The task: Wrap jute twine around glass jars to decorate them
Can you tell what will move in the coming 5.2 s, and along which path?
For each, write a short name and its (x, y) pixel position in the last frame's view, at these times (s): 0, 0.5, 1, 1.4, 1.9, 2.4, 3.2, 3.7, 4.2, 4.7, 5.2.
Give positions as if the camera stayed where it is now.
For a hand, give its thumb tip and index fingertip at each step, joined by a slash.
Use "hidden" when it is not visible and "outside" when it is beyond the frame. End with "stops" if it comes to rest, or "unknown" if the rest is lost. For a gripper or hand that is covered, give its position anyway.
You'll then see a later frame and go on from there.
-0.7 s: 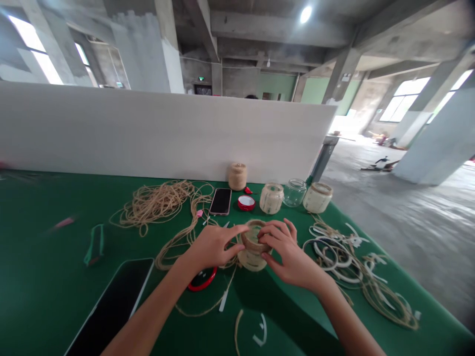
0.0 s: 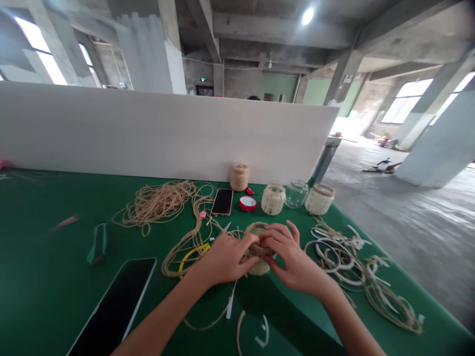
long loose jute twine: (190, 247) (193, 242) (196, 245) (199, 241) (200, 241) (198, 248) (201, 247) (203, 257) (211, 274) (214, 274) (220, 274)
left hand: (257, 259)/(257, 243) (246, 248)/(252, 230) (257, 258)/(256, 245) (251, 254)/(256, 232) (247, 246)/(255, 229) (260, 256)/(258, 237) (252, 248)/(258, 230) (250, 249)/(252, 231) (247, 245)/(251, 229) stops
right hand: (271, 258)/(262, 252) (281, 256)/(269, 254) (267, 261)/(262, 253) (276, 260)/(267, 258) (279, 258)/(271, 255) (271, 258)/(262, 251) (270, 256)/(269, 253) (276, 251)/(267, 250) (277, 250)/(268, 249) (263, 248)/(264, 251) (274, 251)/(268, 248)

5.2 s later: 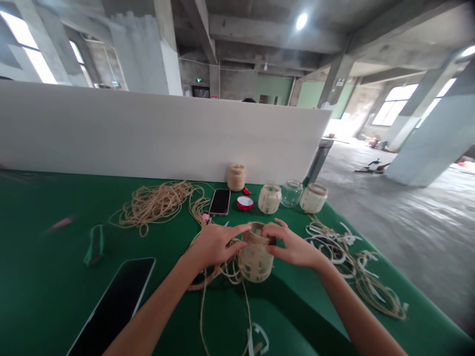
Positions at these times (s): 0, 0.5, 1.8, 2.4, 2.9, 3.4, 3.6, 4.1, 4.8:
glass jar with twine-wrapped neck: (255, 254) (258, 255) (260, 254) (263, 256) (261, 258) (262, 260) (262, 260) (263, 260) (268, 259)
long loose jute twine: (219, 271) (221, 274) (225, 273) (227, 276) (226, 276) (229, 282) (228, 280) (228, 279) (228, 275)
left hand: (244, 243)/(250, 225) (251, 244)/(251, 229) (252, 243)/(253, 227) (253, 248)/(255, 227) (249, 248)/(253, 234) (258, 255)/(259, 240) (252, 251)/(256, 232) (252, 250)/(254, 236) (251, 249)/(255, 232)

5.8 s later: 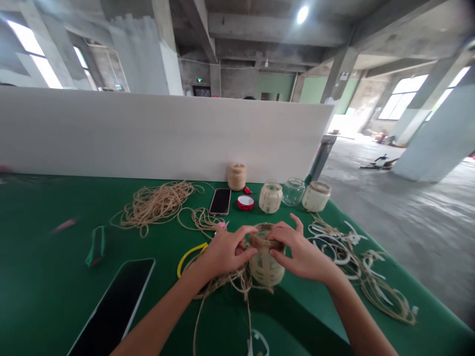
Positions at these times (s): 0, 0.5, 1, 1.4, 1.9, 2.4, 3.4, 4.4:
glass jar with twine-wrapped neck: (266, 257) (257, 247) (258, 246) (257, 246) (255, 246) (257, 246) (260, 250) (263, 250)
left hand: (253, 251)/(256, 233) (252, 247)/(254, 228) (248, 246)/(251, 230) (246, 245)/(251, 229) (250, 249)/(251, 227) (246, 246)/(251, 227) (245, 242)/(252, 221) (250, 243)/(255, 228)
right hand: (274, 250)/(273, 252) (273, 247)/(264, 245) (274, 248)/(268, 248) (268, 250)/(262, 241) (271, 251)/(263, 249) stops

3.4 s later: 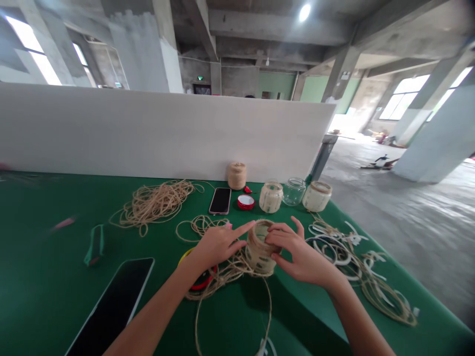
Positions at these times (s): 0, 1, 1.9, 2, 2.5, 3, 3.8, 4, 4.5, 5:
glass jar with twine-wrapped neck: (261, 250) (264, 250) (266, 250) (266, 250) (264, 249) (268, 231) (305, 194) (313, 195) (310, 209) (260, 242)
long loose jute twine: (226, 270) (229, 280) (234, 277) (234, 277) (235, 281) (238, 269) (208, 219) (189, 216) (172, 209) (160, 214)
left hand: (246, 242)/(252, 221) (251, 243)/(256, 228) (248, 242)/(256, 224) (249, 242)/(258, 225) (251, 242)/(257, 228) (241, 232)/(244, 223) (202, 211)/(203, 214) (177, 199)/(177, 204) (166, 201)/(167, 198) (251, 250)/(245, 243)
right hand: (277, 254)/(269, 253) (269, 254)/(268, 251) (283, 257)/(274, 253) (284, 257)/(275, 253) (267, 253)/(270, 252) (278, 231)/(281, 234) (313, 192)/(320, 196) (324, 194)/(329, 197) (317, 210)/(323, 215) (266, 238)/(272, 245)

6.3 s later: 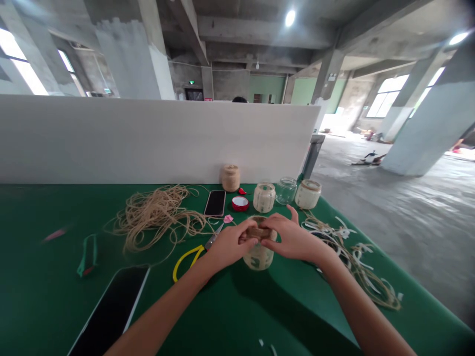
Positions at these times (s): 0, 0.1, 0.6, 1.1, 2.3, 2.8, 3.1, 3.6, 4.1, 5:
glass jar with twine-wrapped neck: (258, 245) (259, 247) (260, 245) (264, 247) (246, 256) (248, 258) (248, 258) (251, 258) (254, 258) (259, 258)
left hand: (256, 240)/(258, 230) (257, 240)/(259, 230) (254, 238)/(257, 223) (260, 242)/(263, 233) (246, 248)/(248, 237) (243, 250)/(248, 235) (240, 247)/(247, 231) (244, 249)/(250, 238) (247, 248)/(249, 227) (253, 250)/(254, 238)
right hand: (264, 240)/(268, 242) (265, 239)/(268, 241) (268, 239)/(272, 243) (269, 241)/(267, 239) (253, 250)/(253, 245) (256, 252)/(258, 249) (258, 252)/(256, 247) (262, 253)/(260, 248) (261, 251)/(260, 246) (260, 248)/(260, 247)

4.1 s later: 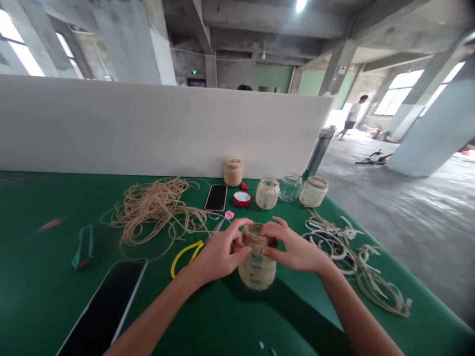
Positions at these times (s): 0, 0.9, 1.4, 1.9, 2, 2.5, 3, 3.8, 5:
long loose jute twine: (154, 211) (154, 211) (154, 212) (154, 212) (154, 212) (154, 211) (153, 212) (156, 214) (158, 220)
left hand: (250, 247)/(252, 225) (256, 250)/(257, 237) (245, 246)/(252, 228) (248, 250)/(252, 238) (252, 254)/(253, 242) (247, 252)/(252, 228) (243, 245)/(248, 227) (243, 248)/(250, 227) (245, 252)/(251, 230)

